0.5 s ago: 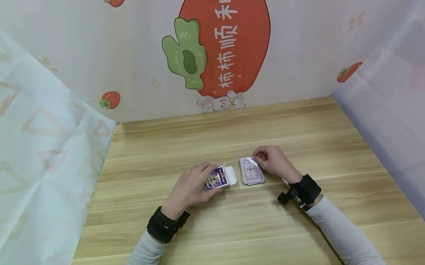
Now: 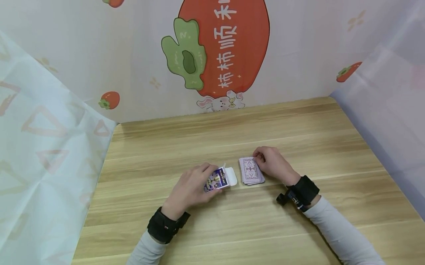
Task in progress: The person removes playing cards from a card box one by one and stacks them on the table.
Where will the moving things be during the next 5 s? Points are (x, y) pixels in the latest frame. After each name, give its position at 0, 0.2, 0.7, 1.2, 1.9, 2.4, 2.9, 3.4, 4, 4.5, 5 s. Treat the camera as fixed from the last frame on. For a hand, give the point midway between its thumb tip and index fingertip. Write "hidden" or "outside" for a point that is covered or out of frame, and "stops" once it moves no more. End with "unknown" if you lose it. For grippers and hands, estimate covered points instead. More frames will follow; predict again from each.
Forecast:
pink-backed playing card: hidden hidden hidden hidden (232, 180) (235, 178) (239, 171) (249, 164) (252, 169) stops
right hand: (251, 159) (251, 158) (238, 168) (230, 183) (231, 183) (238, 175) (245, 166) (252, 153) (252, 158) stops

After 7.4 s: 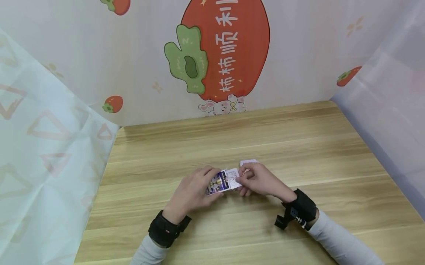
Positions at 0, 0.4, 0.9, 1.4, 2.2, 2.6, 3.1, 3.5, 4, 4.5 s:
pink-backed playing card: (232, 178) (234, 175) (243, 165) (248, 156) (250, 169) (249, 170) stops
right hand: (235, 182) (240, 175) (249, 162) (255, 152) (253, 161) (252, 162) (252, 162) (248, 163) (237, 176) (232, 186)

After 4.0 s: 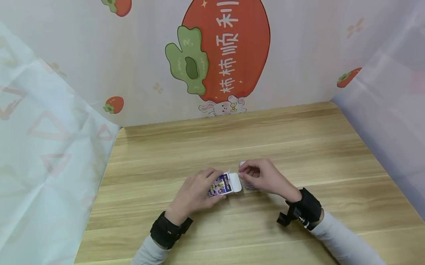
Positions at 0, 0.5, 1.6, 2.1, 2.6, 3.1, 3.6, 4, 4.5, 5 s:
pink-backed playing card: hidden hidden (233, 179) (234, 174) (235, 169) (248, 163) (251, 170) stops
right hand: (237, 176) (232, 187) (234, 183) (240, 178) (244, 168) (253, 156) (254, 162) (253, 162) (252, 161) (240, 171)

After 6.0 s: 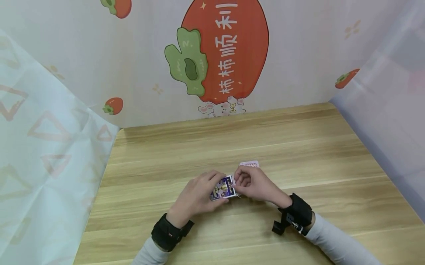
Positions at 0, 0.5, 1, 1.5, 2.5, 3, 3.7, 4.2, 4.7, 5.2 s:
pink-backed playing card: (233, 181) (234, 181) (233, 176) (236, 171) (249, 162) (251, 169) (251, 173) (250, 178) stops
right hand: (232, 187) (234, 186) (238, 178) (243, 171) (254, 154) (253, 160) (251, 164) (251, 164) (249, 164) (238, 175)

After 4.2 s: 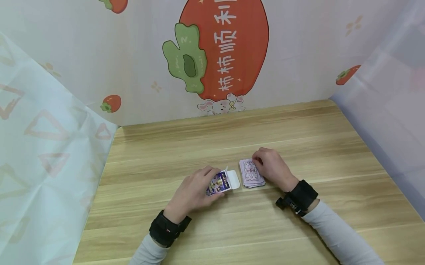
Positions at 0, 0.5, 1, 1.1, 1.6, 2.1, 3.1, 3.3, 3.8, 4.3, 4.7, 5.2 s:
pink-backed playing card: hidden hidden hidden hidden (233, 179) (235, 180) (232, 175) (233, 172) (237, 168) (250, 166) (251, 170) (251, 172)
right hand: (250, 162) (249, 162) (237, 173) (236, 177) (233, 186) (234, 187) (237, 176) (240, 172) (245, 162) (252, 156) (253, 159) (252, 161)

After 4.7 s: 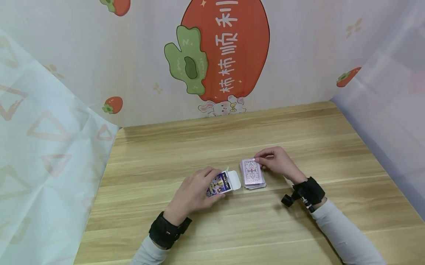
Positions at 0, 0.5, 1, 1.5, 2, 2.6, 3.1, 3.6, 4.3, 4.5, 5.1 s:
pink-backed playing card: hidden hidden hidden hidden hidden (234, 182) (234, 181) (234, 180) (236, 175) (237, 173) (247, 168)
right hand: (254, 160) (253, 163) (252, 164) (247, 165) (237, 178) (234, 188) (235, 186) (237, 183) (243, 175) (244, 171) (251, 160)

